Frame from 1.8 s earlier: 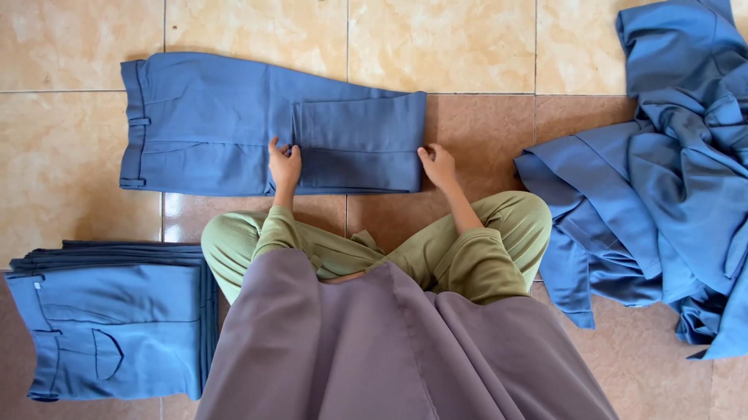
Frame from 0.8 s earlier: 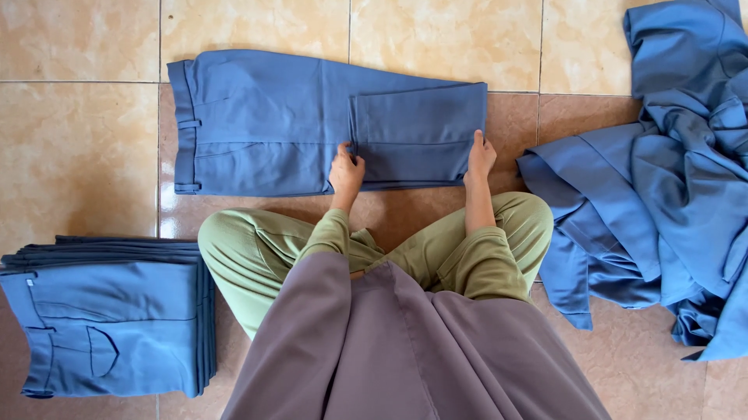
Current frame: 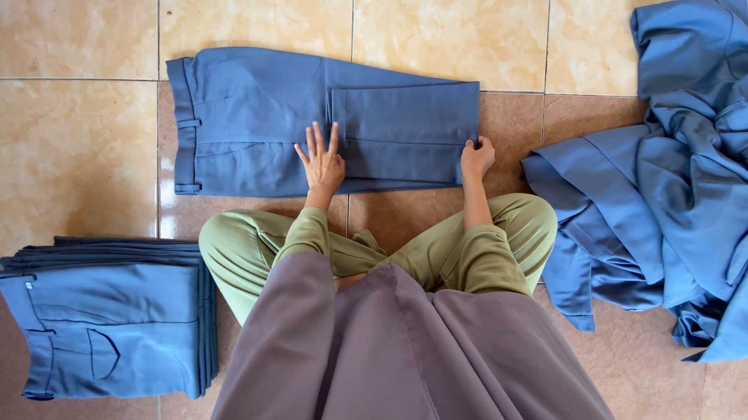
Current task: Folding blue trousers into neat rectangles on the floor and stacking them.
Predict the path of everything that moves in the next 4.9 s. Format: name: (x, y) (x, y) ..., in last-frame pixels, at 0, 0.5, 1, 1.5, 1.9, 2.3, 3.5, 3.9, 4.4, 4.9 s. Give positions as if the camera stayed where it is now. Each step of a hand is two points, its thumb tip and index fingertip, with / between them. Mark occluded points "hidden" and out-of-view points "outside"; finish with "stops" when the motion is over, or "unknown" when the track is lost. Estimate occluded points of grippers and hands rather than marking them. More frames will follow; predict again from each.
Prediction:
blue trousers: (321, 124) (321, 127) (321, 127) (321, 127) (323, 128) (346, 132) (383, 139) (366, 143) (374, 141) (391, 137)
left hand: (338, 158)/(333, 126) (354, 167)/(341, 136) (356, 166)/(343, 133) (354, 168)/(341, 136) (353, 166)/(339, 133) (362, 171)/(341, 148) (391, 143)/(383, 142) (300, 148)/(291, 138) (316, 160)/(299, 158) (368, 159)/(359, 133)
right hand: (472, 142)/(476, 138) (358, 158)/(356, 134) (432, 126)/(445, 101) (426, 125)/(431, 100) (459, 150)/(481, 141) (487, 125)/(492, 117) (388, 164)/(391, 133) (433, 153)/(447, 149) (438, 152)/(447, 150) (364, 162)/(365, 138)

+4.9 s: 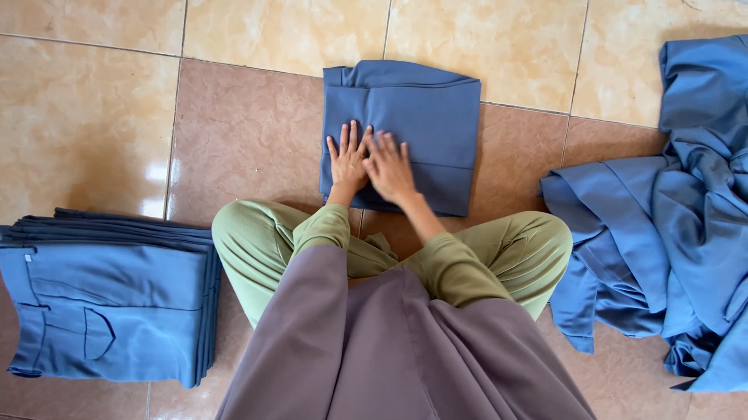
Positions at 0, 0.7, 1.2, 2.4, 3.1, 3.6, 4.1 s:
blue trousers: (400, 136) (400, 136) (400, 136) (448, 62) (404, 137) (402, 130) (402, 130)
left hand: (375, 155)/(369, 127) (376, 148)/(358, 121) (375, 148)/(356, 122) (330, 150)/(334, 144) (376, 152)/(365, 128) (381, 153)/(366, 124) (372, 157)/(351, 133)
right hand: (372, 157)/(376, 133) (426, 135)/(443, 110) (420, 129)/(429, 106) (445, 100)/(407, 84) (394, 207)/(378, 193) (408, 176)/(407, 155) (448, 152)/(467, 134)

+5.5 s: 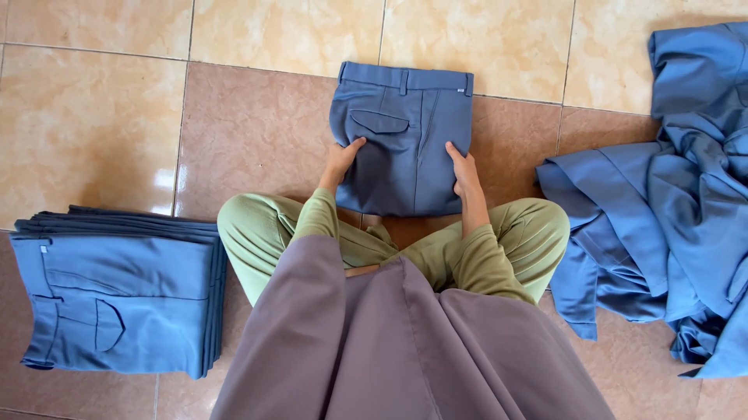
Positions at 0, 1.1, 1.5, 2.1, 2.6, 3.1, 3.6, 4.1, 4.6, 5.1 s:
blue trousers: (401, 140) (181, 195) (64, 320) (120, 321) (89, 343) stops
left hand: (367, 141)/(350, 145) (130, 242)/(145, 243) (32, 383)/(62, 377) (137, 360)/(159, 357) (122, 337)/(73, 381) (143, 306)/(111, 325) (141, 305)/(109, 325) (138, 296)/(115, 316) (142, 221)/(102, 236) (265, 131)/(217, 121)
right hand: (445, 139)/(458, 146) (225, 129)/(251, 111) (74, 240)/(104, 223) (171, 259)/(166, 232) (124, 298)/(88, 273) (142, 323)/(111, 303) (142, 322)/(113, 301) (136, 320)/(113, 297) (134, 247)/(110, 216) (250, 150)/(254, 112)

